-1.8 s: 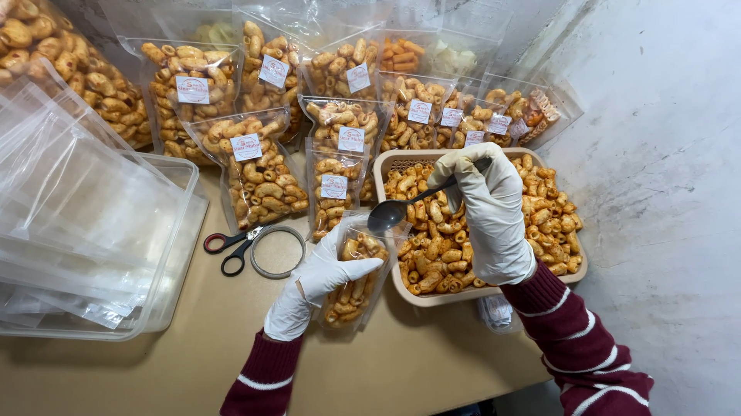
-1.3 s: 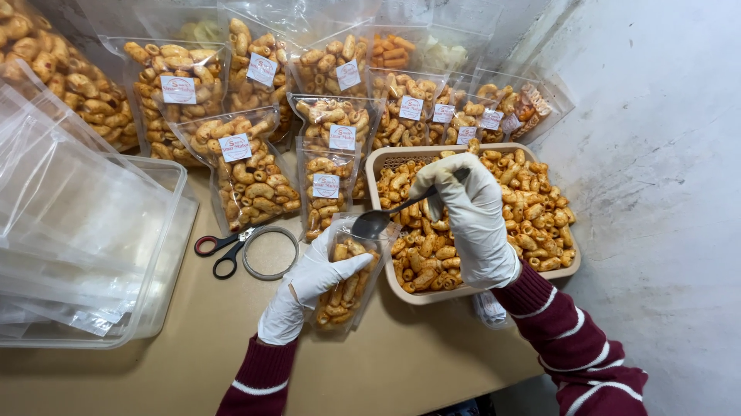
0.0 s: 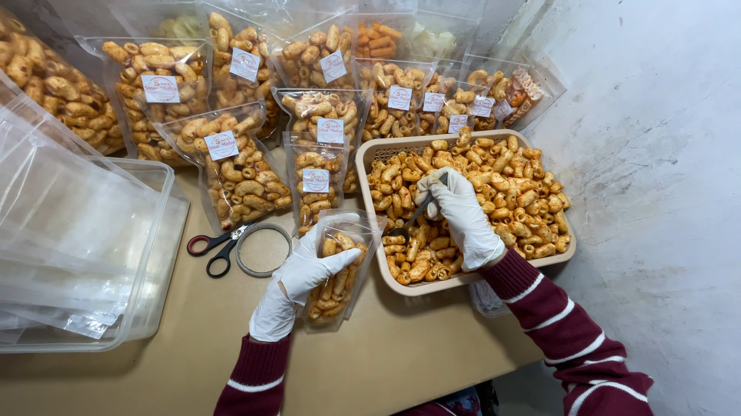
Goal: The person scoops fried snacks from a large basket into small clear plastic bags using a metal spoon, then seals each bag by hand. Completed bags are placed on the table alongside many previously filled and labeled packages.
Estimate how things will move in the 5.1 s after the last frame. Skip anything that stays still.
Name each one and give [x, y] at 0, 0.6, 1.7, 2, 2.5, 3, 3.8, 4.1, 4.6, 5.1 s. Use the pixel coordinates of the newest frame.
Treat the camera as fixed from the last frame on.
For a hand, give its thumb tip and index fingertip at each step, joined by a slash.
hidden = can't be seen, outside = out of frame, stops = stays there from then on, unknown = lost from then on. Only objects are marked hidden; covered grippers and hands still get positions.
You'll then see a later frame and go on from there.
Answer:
metal spoon: [417, 214] [450, 177] [392, 191] [408, 208] [387, 289] stops
small unlabeled clear snack bag: [338, 275] [337, 275] [344, 279] [331, 276] [334, 273] [348, 274] [344, 273] [344, 274] [343, 272] [349, 264]
left hand: [366, 260]/[356, 221] [364, 259]/[355, 220] [375, 260]/[362, 218] [361, 252]/[349, 216] [351, 241]/[351, 210] [320, 219]/[343, 207] [329, 207]/[366, 193] [332, 206]/[361, 197] [339, 209]/[350, 201] [358, 214]/[352, 195]
right hand: [432, 175]/[425, 185] [479, 137]/[480, 139] [446, 130]/[433, 148] [429, 187]/[419, 188] [417, 277]/[395, 243] [380, 198]/[357, 192] [380, 193]/[362, 204] [371, 208]/[354, 224] [364, 234]/[361, 213] [360, 231]/[361, 213]

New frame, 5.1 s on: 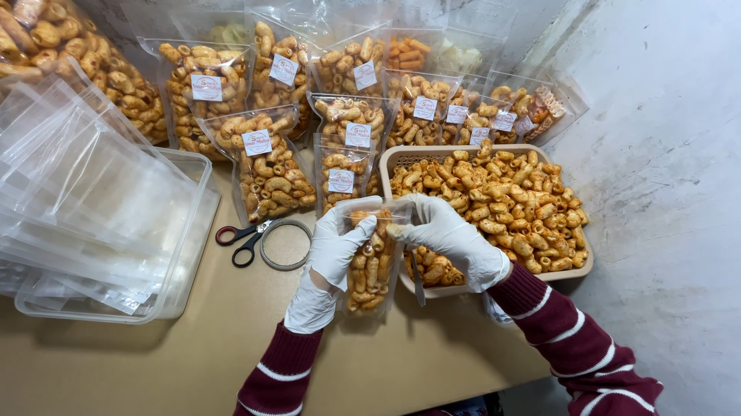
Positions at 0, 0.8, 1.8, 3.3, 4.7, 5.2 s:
small unlabeled clear snack bag: [372, 261] [397, 262] [382, 262] [385, 256] [377, 263] [375, 256]
left hand: [383, 214]/[378, 196] [409, 211]/[408, 196] [395, 209]/[393, 202] [374, 200]/[397, 181] [381, 207]/[376, 201] [378, 209]/[375, 202]
right hand: [384, 230]/[385, 213] [410, 216]/[415, 210] [394, 214]/[397, 201] [411, 195]/[409, 187] [392, 219]/[394, 212] [393, 213]/[396, 212]

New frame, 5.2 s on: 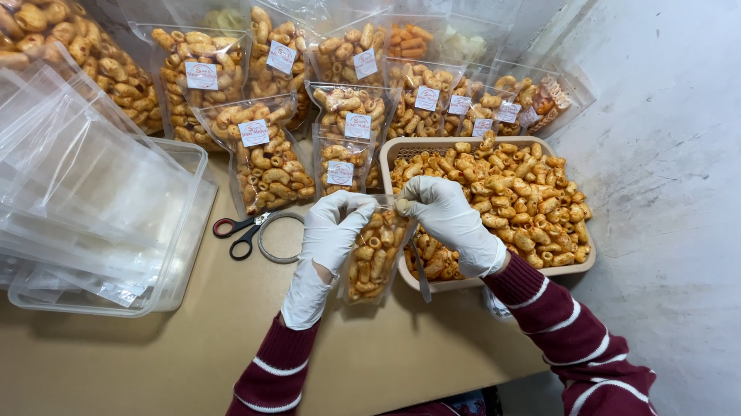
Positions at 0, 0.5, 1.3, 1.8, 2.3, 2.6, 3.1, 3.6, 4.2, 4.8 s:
small unlabeled clear snack bag: [374, 251] [372, 251] [360, 256] [329, 306] [341, 304] [339, 302] [327, 297] [319, 305] stops
left hand: [378, 202]/[375, 195] [379, 209]/[375, 204] [359, 216]/[355, 211] [301, 255]/[303, 256] [325, 260]/[324, 258] [316, 255]/[315, 257] [330, 263]/[295, 229] [446, 392]/[423, 391] [409, 401]/[413, 396] [201, 90]/[222, 90]
right hand: [393, 207]/[396, 206] [386, 207]/[390, 206] [380, 215]/[376, 212] [358, 288]/[367, 242] [351, 257]/[350, 254] [350, 257]/[348, 250] [343, 271]/[364, 225] [344, 204]/[352, 174] [361, 99]/[335, 81] outside/[279, 413]

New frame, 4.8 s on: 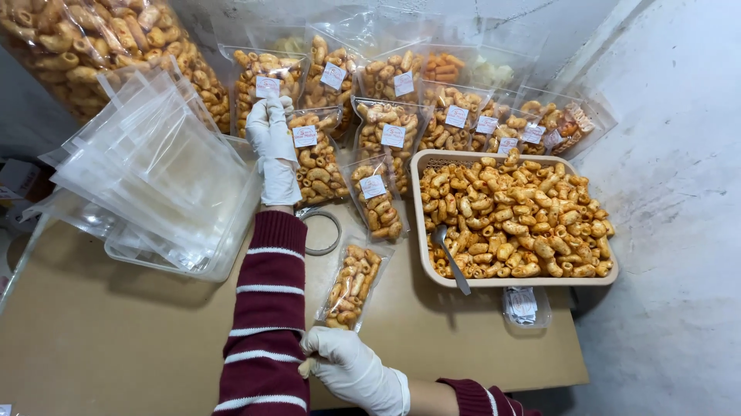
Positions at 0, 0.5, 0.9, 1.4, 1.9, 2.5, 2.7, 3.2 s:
small unlabeled clear snack bag: [351, 285] [351, 285] [359, 286] [360, 281] [329, 266] stops
small labeled clear snack bag: [375, 198] [375, 198] [375, 198] [375, 198] [363, 200] [369, 118] [340, 76] [464, 6]
left hand: [270, 96]/[285, 98] [333, 238]/[327, 237] [340, 260]/[344, 256] [357, 255]/[342, 236] [316, 241]/[298, 223] [314, 243]/[299, 226] stops
right hand: [292, 376]/[309, 367] [375, 310]/[371, 273] [382, 271]/[393, 246] [376, 262]/[371, 259] [356, 246]/[376, 201] [333, 158]/[386, 128] [314, 117]/[362, 85] [440, 8]/outside

